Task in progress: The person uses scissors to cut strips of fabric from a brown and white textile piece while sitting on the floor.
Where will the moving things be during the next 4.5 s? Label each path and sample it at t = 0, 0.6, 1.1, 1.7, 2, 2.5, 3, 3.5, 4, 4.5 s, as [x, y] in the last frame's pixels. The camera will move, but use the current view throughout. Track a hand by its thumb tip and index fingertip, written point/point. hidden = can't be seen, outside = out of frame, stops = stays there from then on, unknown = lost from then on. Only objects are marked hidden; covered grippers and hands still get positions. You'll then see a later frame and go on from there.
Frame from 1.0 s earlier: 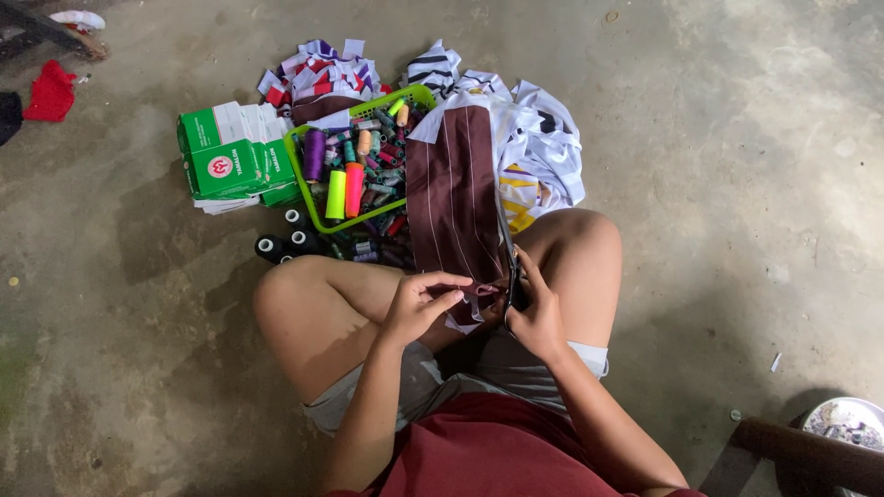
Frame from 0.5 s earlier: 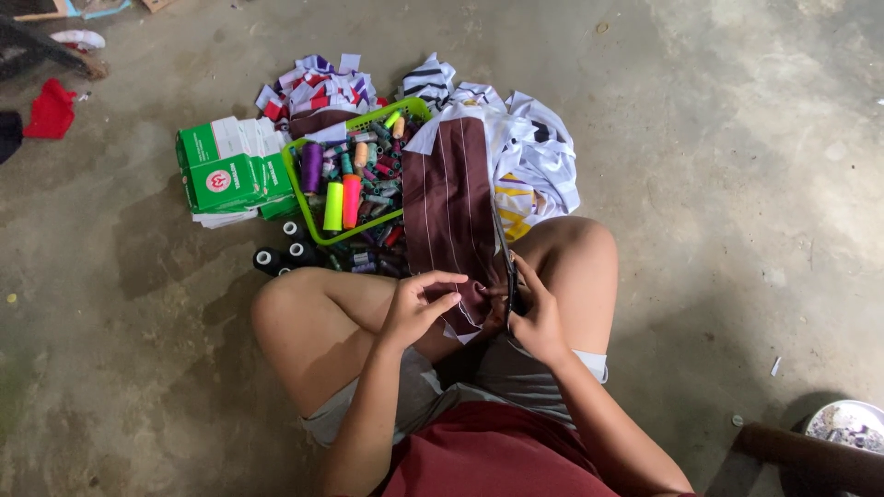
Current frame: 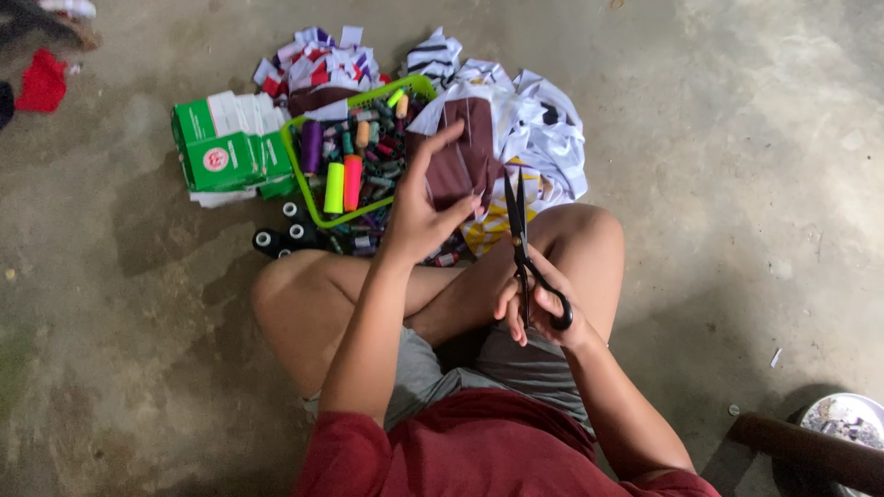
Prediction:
black scissors: [522, 255] [509, 277] [508, 282] [506, 280] [504, 283] [503, 282] [503, 282] [500, 283] [503, 322] [528, 217]
brown and white striped fabric: [463, 155] [469, 175] [463, 180] [466, 188] [467, 197] [465, 198] [463, 200] [464, 200] [457, 193] [464, 188]
left hand: [481, 200]/[463, 128] [485, 193]/[491, 156] [484, 203]/[484, 149] [492, 228]/[488, 151] [491, 245]/[484, 166] [492, 254]/[483, 170] [497, 254]/[486, 163] [499, 264]/[487, 167] [449, 184]/[450, 162] [461, 192]/[465, 167]
right hand: [539, 289]/[507, 236] [522, 326]/[496, 263] [527, 339]/[492, 268] [520, 347]/[488, 264] [502, 348]/[490, 262] [497, 340]/[492, 262] [493, 336]/[494, 267] [488, 335]/[490, 271] [479, 333]/[503, 286] [504, 246]/[534, 195]

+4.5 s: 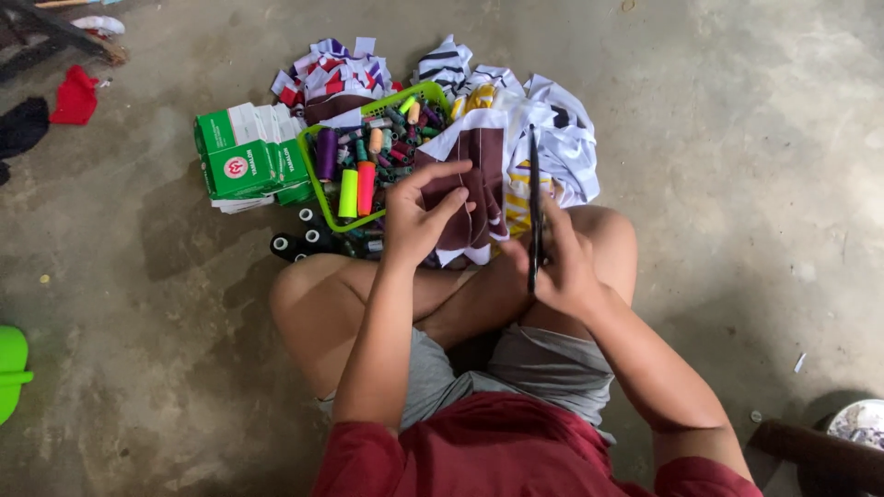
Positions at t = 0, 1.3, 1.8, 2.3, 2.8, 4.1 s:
black scissors: [535, 214] [515, 233] [639, 103] [529, 232] [494, 267] [554, 282]
brown and white striped fabric: [470, 186] [457, 218] [504, 124] [467, 200] [465, 190] [457, 197]
left hand: [466, 190]/[470, 165] [418, 247]/[429, 241] [463, 163]/[459, 128] [473, 272]/[476, 249] [465, 246]/[467, 233] [455, 265]/[466, 252]
right hand: [511, 243]/[540, 191] [496, 269]/[503, 233] [578, 146]/[647, 92] [532, 276]/[522, 223] [493, 302]/[484, 264] [528, 294]/[521, 270]

